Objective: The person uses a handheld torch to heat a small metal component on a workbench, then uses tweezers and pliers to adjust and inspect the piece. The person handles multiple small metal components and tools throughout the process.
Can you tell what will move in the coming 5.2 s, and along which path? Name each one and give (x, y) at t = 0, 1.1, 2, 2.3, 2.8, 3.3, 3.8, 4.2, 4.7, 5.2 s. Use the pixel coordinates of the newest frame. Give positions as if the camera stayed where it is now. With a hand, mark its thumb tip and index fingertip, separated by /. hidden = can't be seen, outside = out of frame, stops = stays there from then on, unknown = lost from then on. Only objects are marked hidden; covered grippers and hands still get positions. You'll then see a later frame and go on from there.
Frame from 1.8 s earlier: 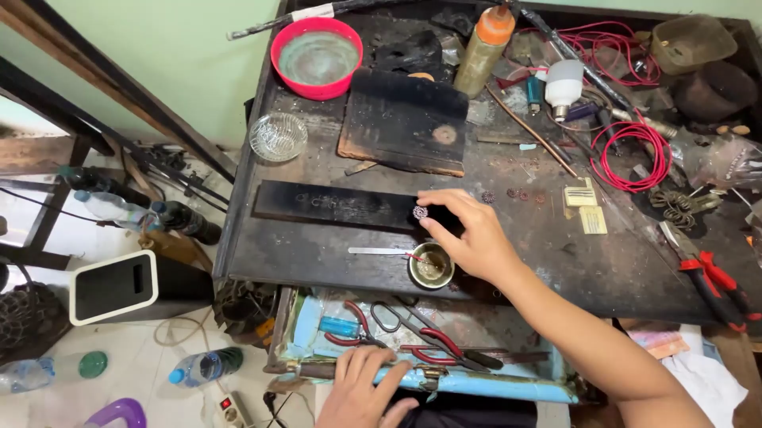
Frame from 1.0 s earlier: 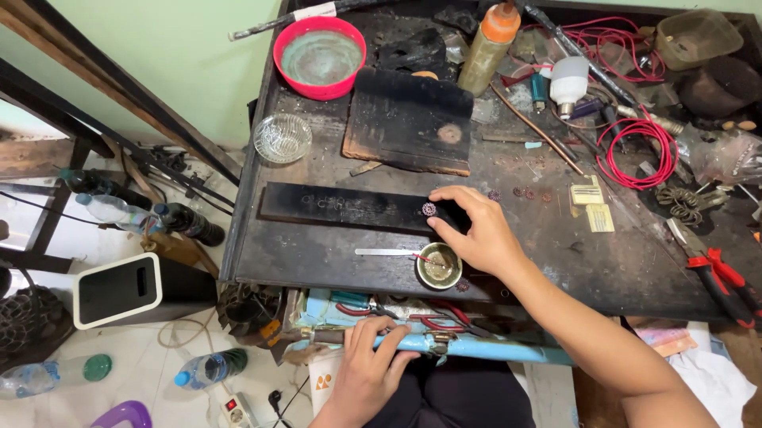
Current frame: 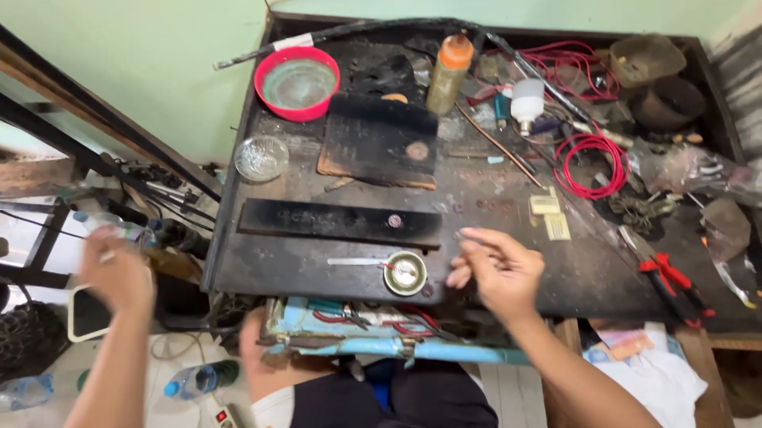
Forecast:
gas torch with bent nozzle: hidden (444, 277) (417, 311) (407, 320) (383, 307) (352, 291) (369, 286) (375, 280) (380, 273) (374, 269)
teal lighter: (326, 307) hidden (408, 264) (367, 280) (308, 301) stops
left hand: (111, 236)/(118, 229) (346, 311)/(329, 319) (404, 242)/(412, 263) (379, 293)/(370, 313) (368, 346)/(366, 324) (342, 325)/(335, 301) (358, 326)/(362, 308) (364, 321)/(368, 310) (364, 318)/(373, 308) (359, 316)/(369, 306)
right hand: (464, 243)/(463, 233) (431, 342)/(419, 313) (398, 380)/(427, 327) (384, 382)/(413, 326) (370, 371)/(393, 316) (362, 391)/(399, 310) (443, 290)/(463, 266) (434, 307)/(448, 309) (476, 274)/(483, 279) (478, 271)/(482, 277)

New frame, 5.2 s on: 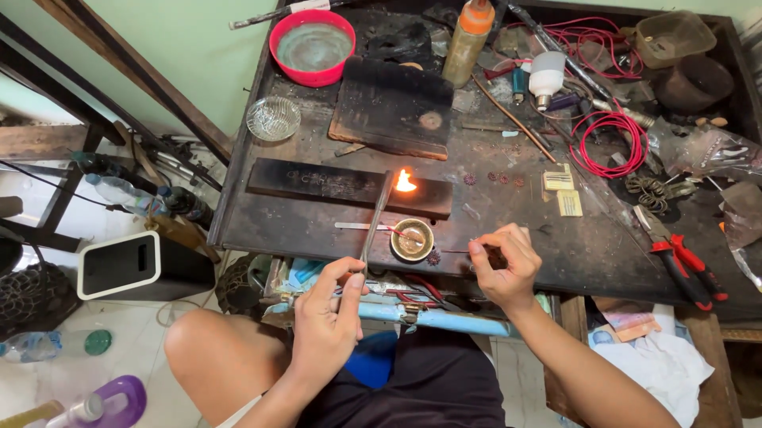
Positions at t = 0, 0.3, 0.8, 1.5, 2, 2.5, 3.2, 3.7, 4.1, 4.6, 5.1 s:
gas torch with bent nozzle: (370, 235) (370, 234) (372, 237) (382, 236) (373, 234) (374, 237) (384, 247) (372, 240) (383, 239) (378, 237) (381, 244)
left hand: (354, 280)/(365, 272) (354, 279)/(363, 270) (357, 282)/(366, 273) (368, 280)/(375, 270) (358, 283)/(367, 273) (359, 285)/(368, 275) (369, 295)/(376, 286) (359, 286)/(366, 275) (368, 286)/(377, 276) stops

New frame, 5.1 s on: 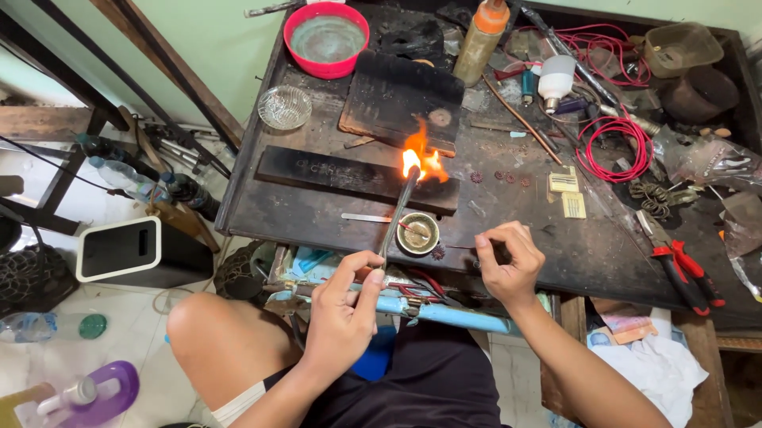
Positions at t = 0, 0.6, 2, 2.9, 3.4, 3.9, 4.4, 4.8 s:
right hand: (482, 235)/(485, 245) (496, 234)/(490, 223) (499, 216)/(480, 211) (505, 213)/(484, 210) (513, 213)/(490, 206) (519, 216)/(490, 206) (506, 216)/(490, 204) (501, 233)/(494, 206)

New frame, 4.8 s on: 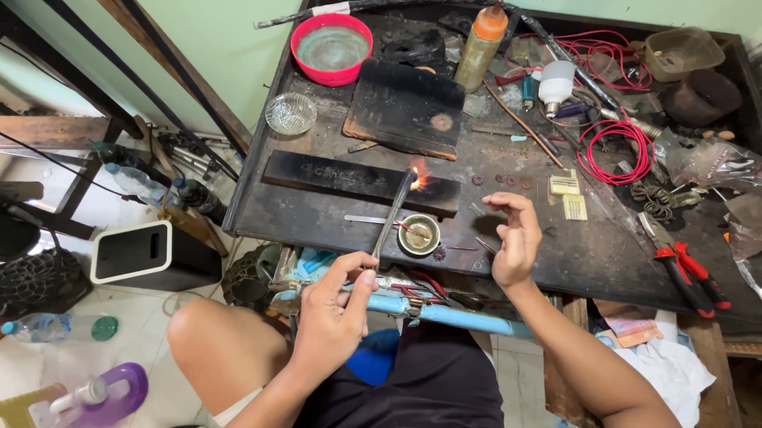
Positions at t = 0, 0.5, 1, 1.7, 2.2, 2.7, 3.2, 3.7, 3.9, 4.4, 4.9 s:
left hand: (368, 277)/(378, 267) (368, 277)/(378, 266) (368, 276)/(378, 266) (373, 280)/(383, 270) (366, 274)/(374, 263) (364, 282)/(372, 272) (374, 277)/(384, 267) (359, 281)/(369, 269) (360, 290)/(370, 281) (363, 275)/(371, 264) (369, 281)/(375, 271)
right hand: (502, 232)/(495, 206) (533, 215)/(497, 204) stops

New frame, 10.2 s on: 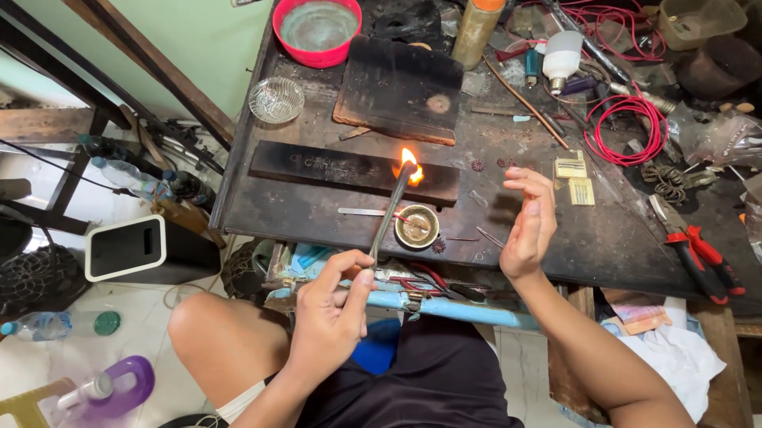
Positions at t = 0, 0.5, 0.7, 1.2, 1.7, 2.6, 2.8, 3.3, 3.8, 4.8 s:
gas torch with bent nozzle: (381, 231) (373, 228) (381, 226) (378, 227) (350, 218) (199, 75) (231, 84) hidden hidden hidden
metal tweezers: (366, 212) (366, 212) (366, 212) (366, 212) (366, 212) (366, 212) (366, 212) (366, 212) (374, 212) (374, 176)
left hand: (364, 277)/(372, 267) (359, 273)/(367, 262) (367, 269)/(373, 259) (363, 266)/(372, 257) (340, 255)/(343, 242) (154, 93)/(180, 88) (190, 104)/(201, 110) (182, 150)/(184, 157) (356, 212)/(354, 209) (362, 182)/(365, 176)
right hand: (537, 204)/(508, 186) (537, 203)/(508, 185) (537, 202)/(508, 186) (537, 203)/(508, 186) (540, 202)/(510, 185) (547, 188)/(515, 171) (556, 182)/(521, 165) (566, 179)/(530, 165) (534, 166)/(530, 160) (504, 167)/(513, 154)

